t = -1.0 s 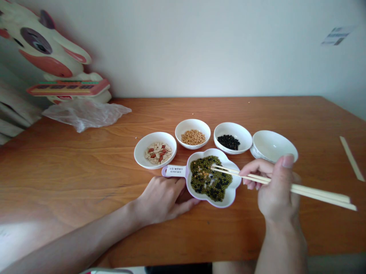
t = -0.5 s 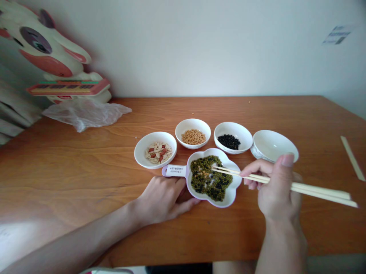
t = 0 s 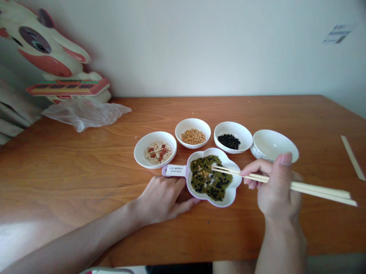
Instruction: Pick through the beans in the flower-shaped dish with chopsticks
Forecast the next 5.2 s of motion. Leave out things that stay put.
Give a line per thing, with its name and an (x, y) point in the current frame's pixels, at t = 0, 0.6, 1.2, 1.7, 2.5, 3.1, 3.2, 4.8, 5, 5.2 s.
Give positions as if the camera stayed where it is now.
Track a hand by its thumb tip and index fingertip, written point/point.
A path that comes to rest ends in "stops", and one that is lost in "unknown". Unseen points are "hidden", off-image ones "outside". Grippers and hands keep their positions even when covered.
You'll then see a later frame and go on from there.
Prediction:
pair of wooden chopsticks: (284, 184) (289, 184) (284, 179) (278, 189) (281, 184) (276, 184) (269, 182) (275, 182) (259, 179) (259, 179)
right hand: (288, 157)/(241, 176) (327, 160)/(250, 171) (328, 156)/(249, 163) (277, 162)/(237, 186) (290, 157)/(247, 176) (268, 156)/(237, 183) (262, 156)/(234, 181) (264, 157)/(237, 175) (254, 152)/(231, 173) (252, 152)/(227, 172)

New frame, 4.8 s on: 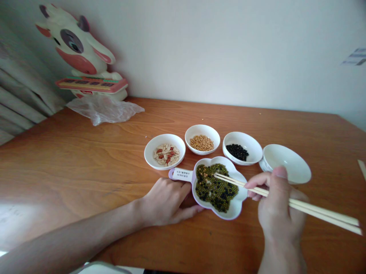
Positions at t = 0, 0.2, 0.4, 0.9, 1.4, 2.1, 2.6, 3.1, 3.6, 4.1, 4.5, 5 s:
pair of wooden chopsticks: (287, 201) (271, 196) (271, 196) (266, 194) (267, 196) (268, 195) (266, 194) (273, 198) (279, 200) (286, 202) (289, 202) (276, 200)
right hand: (277, 174)/(245, 188) (267, 168)/(239, 185) (266, 167)/(236, 184) (259, 167)/(235, 184) (258, 167)/(235, 191) (260, 167)/(238, 186) (259, 167)/(236, 186) (264, 168)/(239, 190) (270, 169)/(241, 194) (283, 171)/(247, 199) (286, 171)/(248, 194) (274, 172)/(241, 198)

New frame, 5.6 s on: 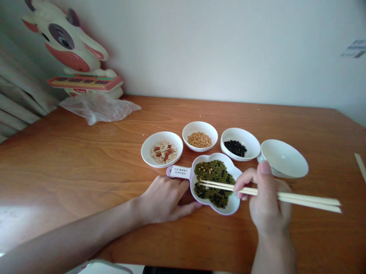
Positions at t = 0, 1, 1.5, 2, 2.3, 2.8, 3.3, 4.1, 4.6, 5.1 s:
pair of wooden chopsticks: (271, 194) (275, 195) (270, 193) (269, 194) (269, 194) (268, 194) (282, 200) (288, 190) (281, 195) (280, 194)
right hand: (263, 166)/(236, 194) (267, 165)/(236, 184) (281, 168)/(234, 189) (273, 168)/(233, 189) (270, 167)/(233, 190) (270, 168)/(232, 190) (294, 174)/(239, 190) (325, 162)/(243, 164) (297, 173)/(243, 189) (290, 169)/(241, 188)

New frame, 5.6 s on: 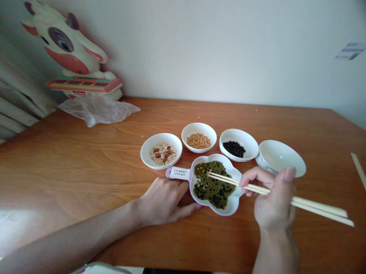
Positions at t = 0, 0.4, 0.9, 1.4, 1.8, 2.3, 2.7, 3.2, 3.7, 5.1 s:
pair of wooden chopsticks: (280, 196) (276, 196) (278, 196) (289, 203) (281, 199) (281, 199) (281, 197) (279, 197) (279, 196) (291, 197)
right hand: (292, 173)/(241, 189) (286, 172)/(238, 190) (285, 170)/(241, 192) (310, 181)/(245, 191) (294, 177)/(243, 192) (283, 173)/(244, 192) (288, 171)/(243, 190) (290, 172)/(242, 190) (289, 171)/(242, 189) (348, 181)/(260, 180)

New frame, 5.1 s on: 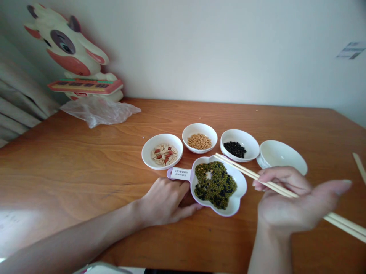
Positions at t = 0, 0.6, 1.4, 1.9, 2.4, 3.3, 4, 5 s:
pair of wooden chopsticks: (293, 197) (277, 193) (300, 206) (290, 177) (289, 192) (260, 185) stops
right hand: (350, 181)/(261, 180) (293, 171)/(243, 185) outside/(274, 194) (351, 167)/(264, 165) (322, 169)/(252, 183) (275, 164)/(231, 182) stops

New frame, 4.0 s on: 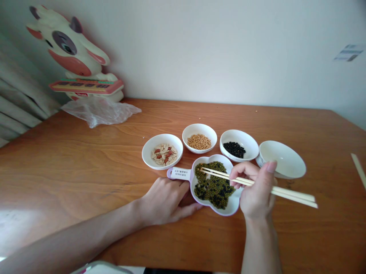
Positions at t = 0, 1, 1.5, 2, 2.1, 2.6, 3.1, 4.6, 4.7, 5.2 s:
pair of wooden chopsticks: (259, 186) (260, 186) (292, 203) (292, 193) (292, 191) (277, 193) (275, 193) (273, 192) stops
right hand: (277, 165)/(231, 182) (275, 164)/(231, 182) outside/(268, 191) unknown

